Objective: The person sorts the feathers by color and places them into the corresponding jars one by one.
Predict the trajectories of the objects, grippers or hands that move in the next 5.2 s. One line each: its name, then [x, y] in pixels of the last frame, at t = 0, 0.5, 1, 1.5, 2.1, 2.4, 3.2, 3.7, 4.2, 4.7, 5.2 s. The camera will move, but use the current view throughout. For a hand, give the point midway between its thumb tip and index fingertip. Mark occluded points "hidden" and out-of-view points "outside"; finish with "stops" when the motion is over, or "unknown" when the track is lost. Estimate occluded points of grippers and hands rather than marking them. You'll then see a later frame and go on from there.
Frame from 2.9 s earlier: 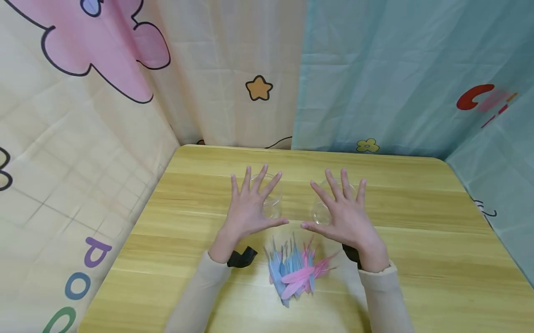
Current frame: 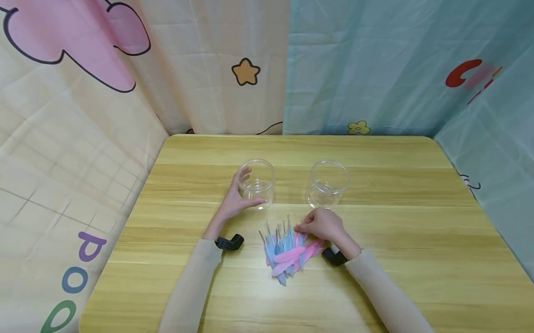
light blue feather: [300, 252] [301, 253] [310, 250] [311, 227] [285, 183] [269, 168] [261, 193] stops
right hand: [299, 232] [297, 233] [298, 233] [304, 211] [286, 165] [270, 149] [273, 199] [290, 228] [287, 231] [286, 233] [286, 228]

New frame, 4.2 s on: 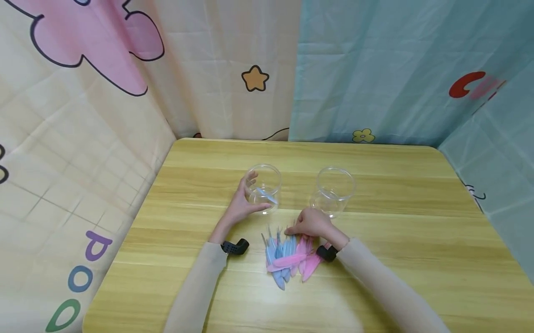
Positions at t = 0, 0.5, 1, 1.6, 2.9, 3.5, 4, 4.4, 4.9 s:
light blue feather: [289, 248] [293, 247] [294, 243] [291, 239] [269, 177] [265, 192] stops
right hand: [293, 235] [292, 236] [292, 231] [290, 218] [274, 159] [288, 185] [312, 226] [316, 243] [314, 247]

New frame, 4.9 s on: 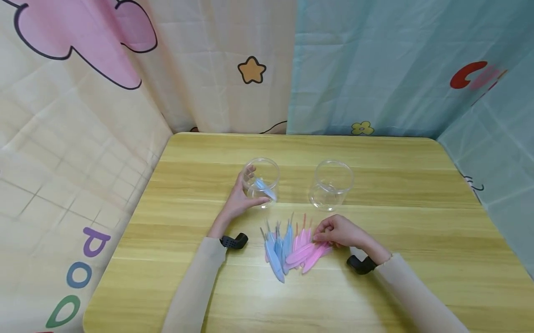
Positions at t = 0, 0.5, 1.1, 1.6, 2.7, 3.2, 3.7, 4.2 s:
light blue feather: hidden [304, 246] [305, 238] [300, 198] [264, 188] stops
right hand: [314, 242] [314, 242] [317, 224] [317, 190] [281, 179] [290, 215] [294, 221] [291, 225]

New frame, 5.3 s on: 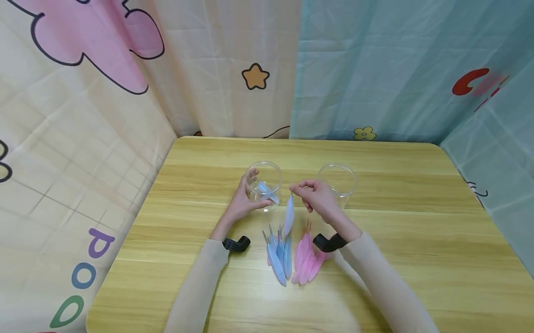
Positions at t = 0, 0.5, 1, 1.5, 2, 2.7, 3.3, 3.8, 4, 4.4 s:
light blue feather: [290, 215] [274, 176] [267, 189] hidden hidden hidden hidden hidden hidden hidden
light blue feather: hidden [281, 251] [281, 251] [281, 251] [280, 250] [282, 248] [275, 200] [267, 174] [263, 183] [264, 191]
right hand: [289, 191] [282, 155] [272, 170] [279, 209] [278, 228] [286, 222] [298, 177] [285, 162] [274, 169] [275, 193]

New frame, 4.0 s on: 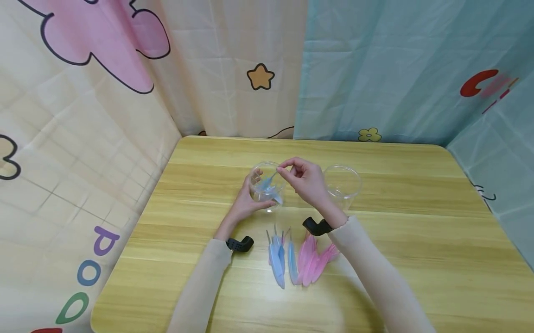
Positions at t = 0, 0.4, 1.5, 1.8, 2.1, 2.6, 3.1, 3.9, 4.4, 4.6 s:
light blue feather: [277, 247] [277, 247] [276, 246] [281, 243] [284, 238] [283, 214] [276, 169] [269, 190] hidden hidden
right hand: [278, 170] [279, 193] [274, 229] [275, 224] [281, 218] [288, 188] [291, 154] [285, 203] [286, 234] [285, 236]

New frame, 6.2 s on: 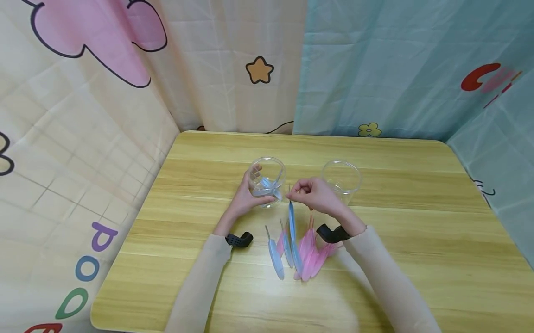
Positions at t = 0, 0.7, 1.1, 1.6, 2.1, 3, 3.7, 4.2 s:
blue feather: [292, 220] [273, 170] [273, 187] [269, 189] hidden hidden hidden hidden
right hand: [288, 198] [281, 155] [278, 168] [281, 213] [280, 226] [275, 232] [272, 236] [273, 237]

